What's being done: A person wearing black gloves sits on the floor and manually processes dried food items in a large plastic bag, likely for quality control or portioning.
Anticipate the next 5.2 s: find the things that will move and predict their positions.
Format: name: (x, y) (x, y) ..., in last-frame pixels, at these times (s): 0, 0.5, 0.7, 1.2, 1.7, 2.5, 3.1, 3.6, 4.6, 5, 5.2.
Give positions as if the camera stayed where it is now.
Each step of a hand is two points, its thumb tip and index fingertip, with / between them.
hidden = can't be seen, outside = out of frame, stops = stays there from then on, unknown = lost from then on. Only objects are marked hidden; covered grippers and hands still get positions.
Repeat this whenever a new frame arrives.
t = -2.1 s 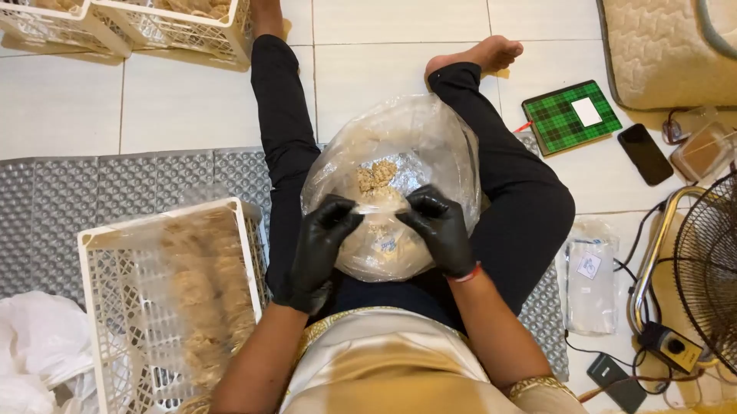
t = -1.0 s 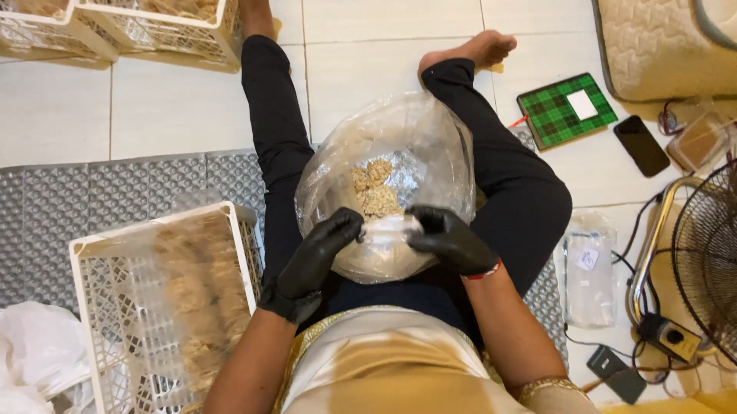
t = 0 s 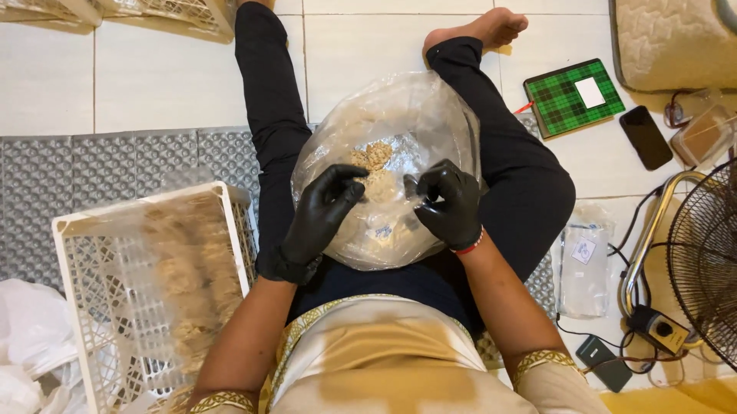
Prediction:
small clear plastic pouch: (386, 189) (360, 167) (362, 170) (352, 184) (353, 187) (357, 187) (366, 191) (362, 189) (343, 177) (360, 205) (357, 222)
round golden cracker: hidden hidden hidden (375, 187) (379, 193) (388, 193) (386, 187) (381, 181) (343, 176) (363, 205) (359, 222)
left hand: (366, 184)/(368, 170) (344, 168)/(345, 164) (346, 173)/(346, 170) (339, 179)/(340, 176) (339, 180)/(339, 179) (342, 182)/(343, 179) (368, 194)/(358, 176) (360, 189)/(350, 185) (340, 178)/(330, 175) (364, 210)/(359, 196) (356, 221)/(358, 212)
right hand: (419, 193)/(423, 192) (376, 164)/(387, 162) (382, 192)/(385, 165) (376, 194)/(393, 184) (390, 192)/(397, 188) (395, 191)/(398, 187) (395, 183)/(401, 179) (406, 175)/(407, 169) (377, 157)/(380, 147) (351, 178)/(345, 171) (366, 185)/(356, 173)

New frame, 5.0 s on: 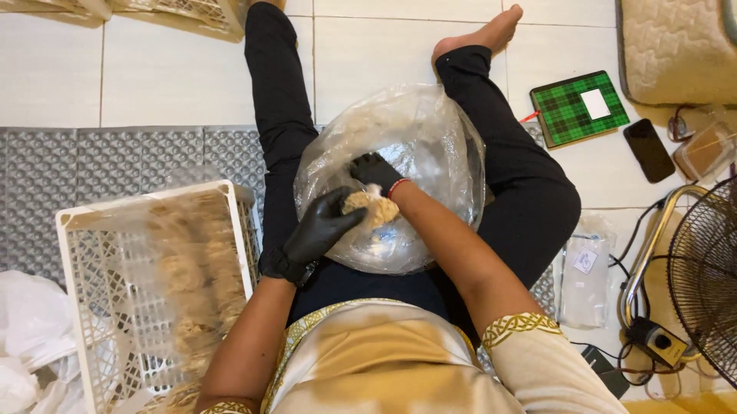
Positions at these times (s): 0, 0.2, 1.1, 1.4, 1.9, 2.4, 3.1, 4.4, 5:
small clear plastic pouch: (367, 207) (363, 223) (371, 195) (376, 206) (381, 202) (385, 213) (400, 254) (368, 185) (369, 164)
round golden cracker: (371, 207) (366, 223) (376, 197) (382, 210) hidden hidden hidden hidden hidden
round golden cracker: hidden hidden (411, 180) (418, 199) (398, 200) (391, 214) (403, 256) (371, 182) (373, 161)
left hand: (371, 212)/(366, 197) (363, 222)/(365, 214) (369, 202)/(366, 182) (372, 214)/(367, 196) (382, 210)/(378, 194) (391, 223)/(377, 213) (397, 253)/(397, 245) (369, 190)/(363, 176) (366, 165)/(366, 155)
right hand: (356, 179)/(349, 172) (370, 187)/(360, 175) (425, 189)/(428, 176) (428, 207)/(437, 193) (400, 210)/(405, 203) (394, 180)/(391, 167) (407, 196)/(384, 178) (375, 177)/(375, 159) (362, 213)/(371, 204)

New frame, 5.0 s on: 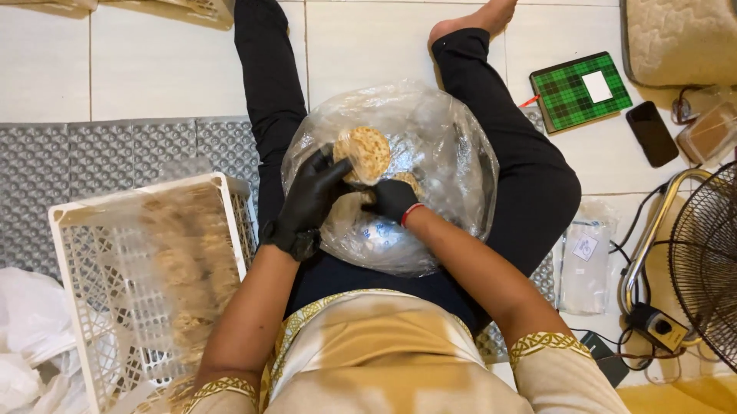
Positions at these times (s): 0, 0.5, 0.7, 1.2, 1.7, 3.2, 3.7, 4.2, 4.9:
small clear plastic pouch: (360, 155) (345, 156) (340, 168) (354, 196) (365, 208) (367, 212) (363, 207) (350, 188) (351, 190)
round golden cracker: (364, 153) (349, 154) (343, 165) hidden hidden hidden hidden hidden hidden
round golden cracker: (402, 185) (377, 194) (386, 190) (418, 175) (409, 215) (394, 211) hidden hidden hidden
left hand: (356, 157)/(357, 147) (342, 161)/(338, 147) (339, 173)/(335, 157) (358, 207)/(352, 184) (358, 217)/(361, 195) (360, 220)/(360, 193) (365, 218)/(366, 191) (353, 199)/(346, 178) (352, 202)/(343, 185)
right hand: (358, 206)/(367, 197) (379, 185)/(384, 178) (386, 176)/(389, 170) (438, 177)/(447, 168) (418, 218)/(413, 209) (406, 223)/(396, 207) (404, 203)/(394, 197) (377, 181)/(372, 177) (377, 192)/(376, 175)

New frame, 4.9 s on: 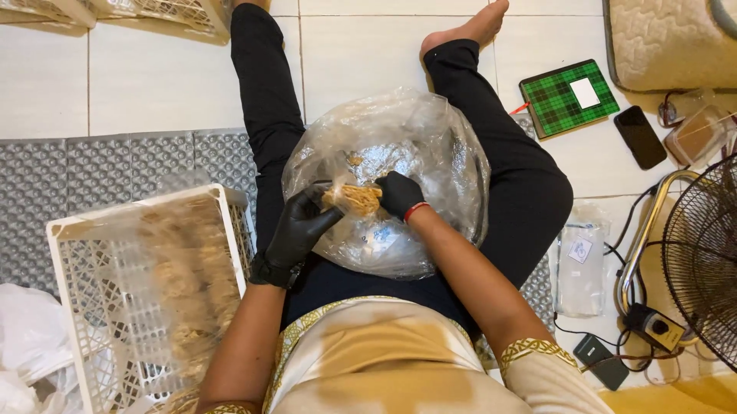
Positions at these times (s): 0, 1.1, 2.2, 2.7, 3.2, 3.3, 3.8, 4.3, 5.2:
small clear plastic pouch: (348, 198) (362, 193) (340, 192) (348, 208) (356, 224) (356, 225) (356, 220) (341, 205) (363, 213)
round golden cracker: hidden hidden hidden (381, 188) (415, 203) (410, 209) (381, 214) hidden hidden
left hand: (349, 209)/(339, 193) (377, 212)/(351, 206) (347, 203)/(330, 177) (356, 223)/(347, 193) (362, 241)/(360, 207) (361, 241)/(362, 208) (350, 235)/(351, 205) (355, 224)/(346, 194) (369, 225)/(370, 203)
right hand: (374, 199)/(372, 183) (379, 208)/(391, 202) (379, 205)/(374, 173) (382, 190)/(383, 182) (426, 208)/(430, 196) (427, 214)/(429, 202) (406, 212)/(388, 202) (381, 163)/(375, 167) (371, 188)/(376, 187)

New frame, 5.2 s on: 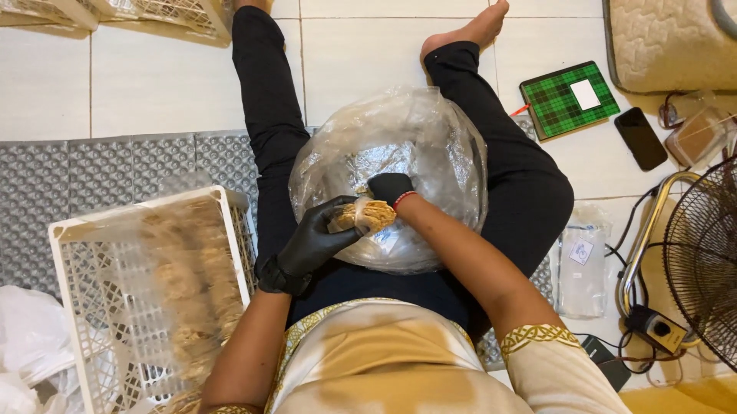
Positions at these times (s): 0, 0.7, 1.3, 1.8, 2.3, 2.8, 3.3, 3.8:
small clear plastic pouch: (362, 215) (357, 230) (362, 230) (351, 208) (346, 201) (340, 197) (346, 211) (361, 232)
round golden cracker: hidden (425, 186) (400, 219) hidden hidden hidden hidden hidden
round golden cracker: hidden hidden hidden hidden hidden hidden (396, 177) (412, 223)
left hand: (368, 226)/(368, 205) (360, 244)/(358, 216) (359, 246)/(364, 218) (364, 224)/(357, 192) (353, 216)/(347, 193) (350, 213)/(341, 191) (356, 228)/(351, 192) (357, 250)/(361, 218)
right hand: (370, 190)/(375, 189) (430, 189)/(427, 179) (419, 221)/(414, 213) (385, 198)/(384, 194) (396, 195)/(392, 179) (380, 204)/(379, 190) (397, 180)/(399, 168) (425, 221)/(422, 214)

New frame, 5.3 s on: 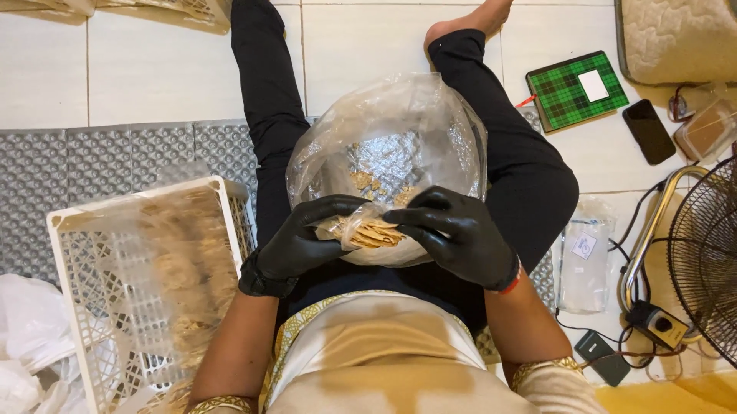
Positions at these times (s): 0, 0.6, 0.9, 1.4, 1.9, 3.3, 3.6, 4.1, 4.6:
small clear plastic pouch: (362, 229) (338, 196) (339, 197) (354, 209) (351, 208) (352, 215) (347, 193) (349, 191) (358, 200)
round golden cracker: hidden hidden hidden hidden hidden (389, 169) (390, 183) (387, 194) (372, 192)
left hand: (361, 246)/(366, 213) (349, 213)/(344, 181) (346, 214)/(342, 181) (357, 227)/(359, 199) (355, 225)/(357, 197) (354, 233)/(359, 217) (349, 209)/(347, 187) (362, 206)/(355, 182) (370, 218)/(366, 189)
right hand: (402, 224)/(389, 218) (356, 190)/(351, 177) (369, 192)/(368, 163) (364, 193)/(369, 188) (355, 193)/(363, 179) (394, 162)/(397, 154) (396, 174)/(402, 170) (408, 199)/(411, 189) (379, 207)/(375, 207)

